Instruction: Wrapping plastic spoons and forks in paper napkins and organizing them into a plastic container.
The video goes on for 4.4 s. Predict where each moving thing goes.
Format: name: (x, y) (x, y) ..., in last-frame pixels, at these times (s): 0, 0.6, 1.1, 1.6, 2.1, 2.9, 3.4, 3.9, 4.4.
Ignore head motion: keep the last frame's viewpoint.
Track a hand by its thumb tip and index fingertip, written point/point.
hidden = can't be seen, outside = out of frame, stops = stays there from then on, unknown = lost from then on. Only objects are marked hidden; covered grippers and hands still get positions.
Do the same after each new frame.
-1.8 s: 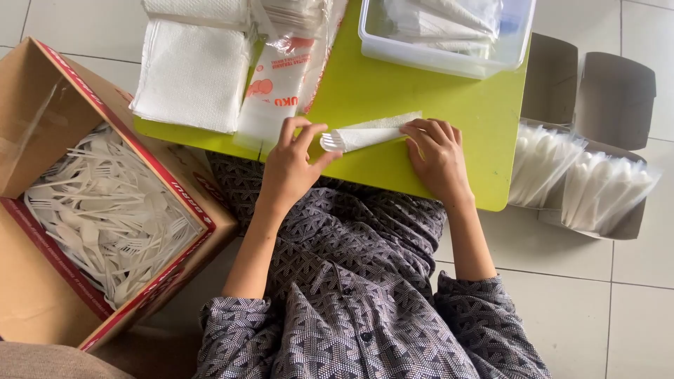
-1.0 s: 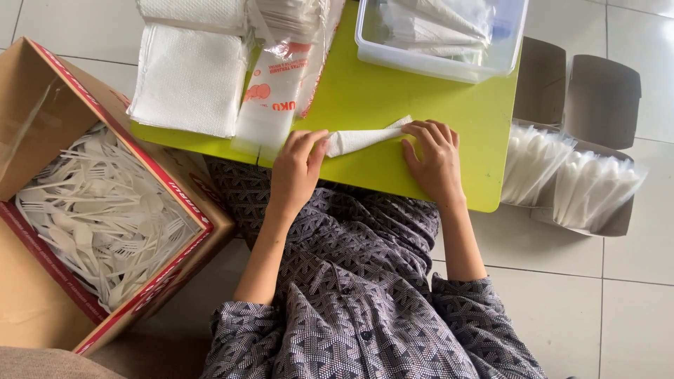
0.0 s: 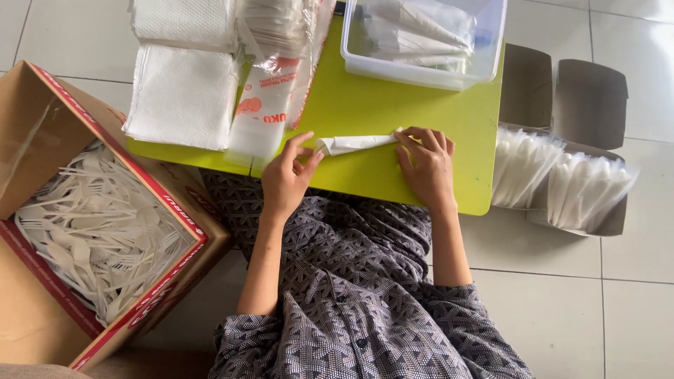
napkin-wrapped cutlery roll: (358, 143) (352, 161) (332, 172) (324, 164) (323, 168) (293, 164) (332, 125) (353, 109) (386, 103)
clear plastic sleeve: hidden hidden hidden hidden hidden hidden (268, 135) (274, 156) (298, 196)
left hand: (320, 155)/(311, 133) (315, 165)/(313, 152) (292, 165)/(288, 157) (283, 176)/(283, 150) (283, 172)/(283, 164) (272, 164)/(258, 140) (265, 167)/(257, 133) (258, 176)/(262, 171) (299, 207)/(293, 200)
right hand: (396, 147)/(395, 136) (395, 160)/(392, 154) (381, 178)/(373, 164) (372, 169)/(368, 159) (363, 173)/(360, 165) (331, 194)/(328, 183) (316, 178)/(317, 167) (334, 165)/(336, 156) (350, 159)/(352, 150)

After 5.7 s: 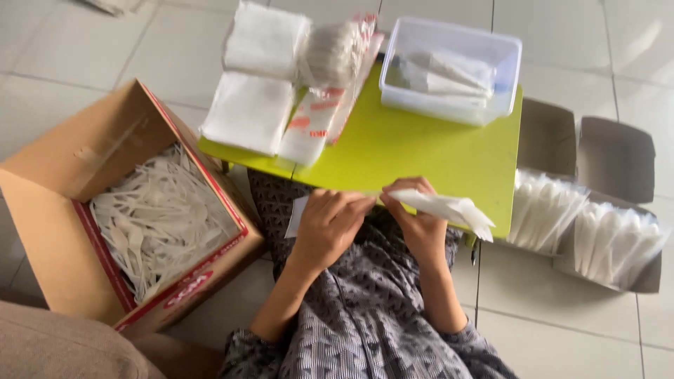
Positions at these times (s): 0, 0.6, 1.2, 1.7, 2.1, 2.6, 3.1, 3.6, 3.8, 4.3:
napkin-wrapped cutlery roll: (440, 207) (441, 207) (446, 177) (440, 211) (437, 199) (362, 154) (400, 159) (408, 167) (402, 169) (399, 161)
clear plastic sleeve: (321, 208) (370, 204) (368, 212) (367, 200) (383, 230) (367, 244) (361, 211) (382, 232) (382, 244) (377, 205)
left hand: (367, 205)/(375, 198) (369, 211)/(376, 203) (371, 214)/(375, 201) (375, 210)/(379, 203) (374, 225)/(376, 220) (363, 219)/(358, 211) (369, 210)/(366, 201) (374, 224)/(377, 214) (373, 225)/(374, 218) (371, 207)/(368, 191)
right hand: (381, 198)/(386, 196) (371, 215)/(374, 208) (386, 212)/(387, 203) (382, 218)/(397, 191) (376, 230)/(377, 217) (370, 217)/(361, 193) (428, 143)/(435, 117) (435, 138)/(430, 122) (423, 136)/(414, 125) (413, 141)/(414, 129)

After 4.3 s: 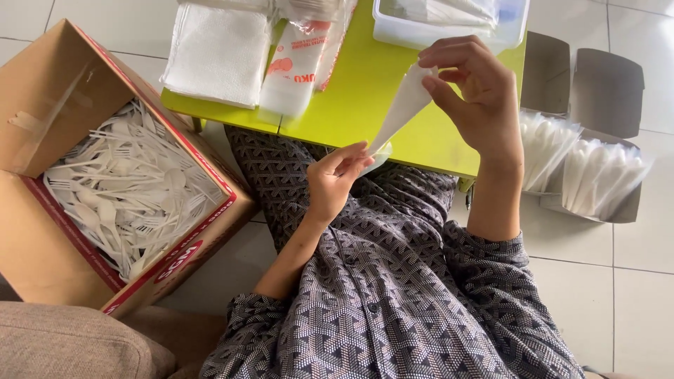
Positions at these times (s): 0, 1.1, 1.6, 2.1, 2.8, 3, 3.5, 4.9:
napkin-wrapped cutlery roll: (402, 108) (353, 158) (353, 169) (344, 160) outside outside (446, 7) hidden
clear plastic sleeve: (375, 160) (364, 169) (364, 170) (354, 162) outside outside (446, 7) hidden
left hand: (368, 163)/(365, 144) (355, 146)/(340, 114) (346, 140)/(335, 112) (328, 126)/(328, 113) outside outside (410, 9)/(413, 12) (179, 260)/(169, 251)
right hand: (423, 83)/(425, 67) (354, 123)/(345, 116) (336, 145)/(342, 139) (348, 177)/(352, 156) outside outside (450, 46)/(471, 41) (148, 197)/(123, 198)

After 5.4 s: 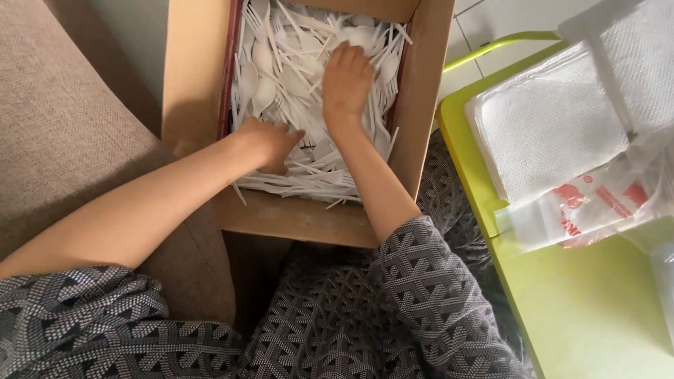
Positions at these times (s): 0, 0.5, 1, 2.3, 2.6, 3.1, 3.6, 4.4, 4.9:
white plastic fork and spoon: hidden (273, 34) (282, 49) (282, 89) (290, 97) (386, 198) (562, 342) outside outside
white paper napkin: hidden hidden hidden hidden hidden hidden (525, 183) (629, 136) (540, 102)
white paper napkin: hidden hidden hidden hidden hidden hidden hidden (608, 251) (570, 215)
left hand: (285, 177)/(301, 130) (271, 139)/(267, 132) (271, 116)/(268, 113) (281, 70)/(283, 54) (270, 38)/(292, 60) (343, 15)/(424, 104) (531, 252)/(570, 203) outside (560, 216)/(591, 197)
right hand: (341, 65)/(351, 40) (296, 75)/(293, 62) (291, 63)/(287, 42) (293, 112)/(295, 101) (299, 111)/(301, 102) (389, 227)/(360, 220) (545, 356)/(535, 331) outside outside

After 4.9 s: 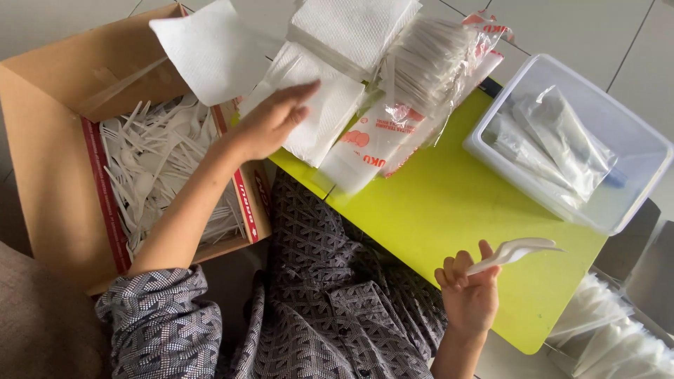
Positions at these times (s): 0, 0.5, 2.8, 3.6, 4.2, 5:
white plastic fork and spoon: (505, 254) (422, 156) (475, 212) (446, 190) (465, 244) (515, 272)
white paper napkin: (209, 53) hidden hidden (294, 108) (319, 116) (319, 116)
white paper napkin: (307, 103) (365, 162) (401, 245) (374, 201) (417, 249) (446, 240)
left hand: (310, 109)/(322, 82) (360, 196)/(381, 171) (320, 124)/(323, 118) (293, 140)/(299, 133) (403, 239)/(402, 202) (411, 260)/(425, 247)
right hand: (494, 267)/(482, 244) (391, 218)/(392, 187) (437, 250)/(431, 225) (404, 220)/(397, 200) (458, 260)/(462, 254) (519, 296)/(526, 289)

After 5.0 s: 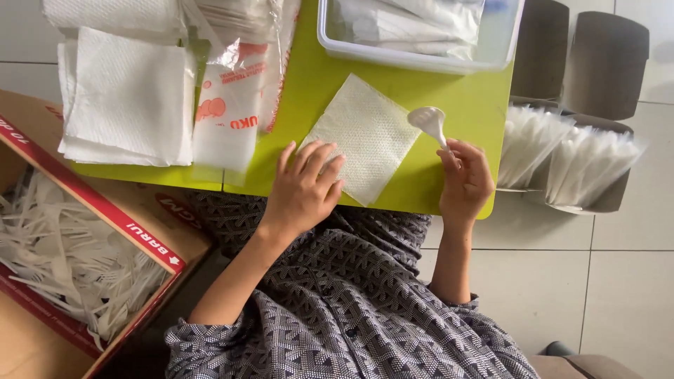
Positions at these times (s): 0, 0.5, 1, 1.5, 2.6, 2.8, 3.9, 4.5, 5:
white plastic fork and spoon: (434, 128) (409, 112) (445, 117) (452, 107) (498, 111) (485, 105) (492, 89) (467, 98) (373, 141)
white paper napkin: (360, 137) (357, 139) (373, 142) (377, 145) (396, 142) (387, 141) (360, 155) (375, 136) (378, 139)
left hand: (339, 175)/(343, 155) (317, 165)/(299, 121) (315, 158)/(305, 118) (324, 156)/(318, 143) (372, 127)/(370, 104) (359, 126)/(355, 111) (340, 131)/(334, 96) (368, 166)/(364, 121) (348, 144)/(343, 100)
right hand: (447, 149)/(451, 139) (401, 138)/(427, 130) (426, 145)/(442, 131) (432, 147)/(445, 130) (457, 166)/(465, 137) (438, 152)/(452, 132) (482, 132)/(460, 114) (461, 137)/(445, 122) (401, 160)/(392, 149)

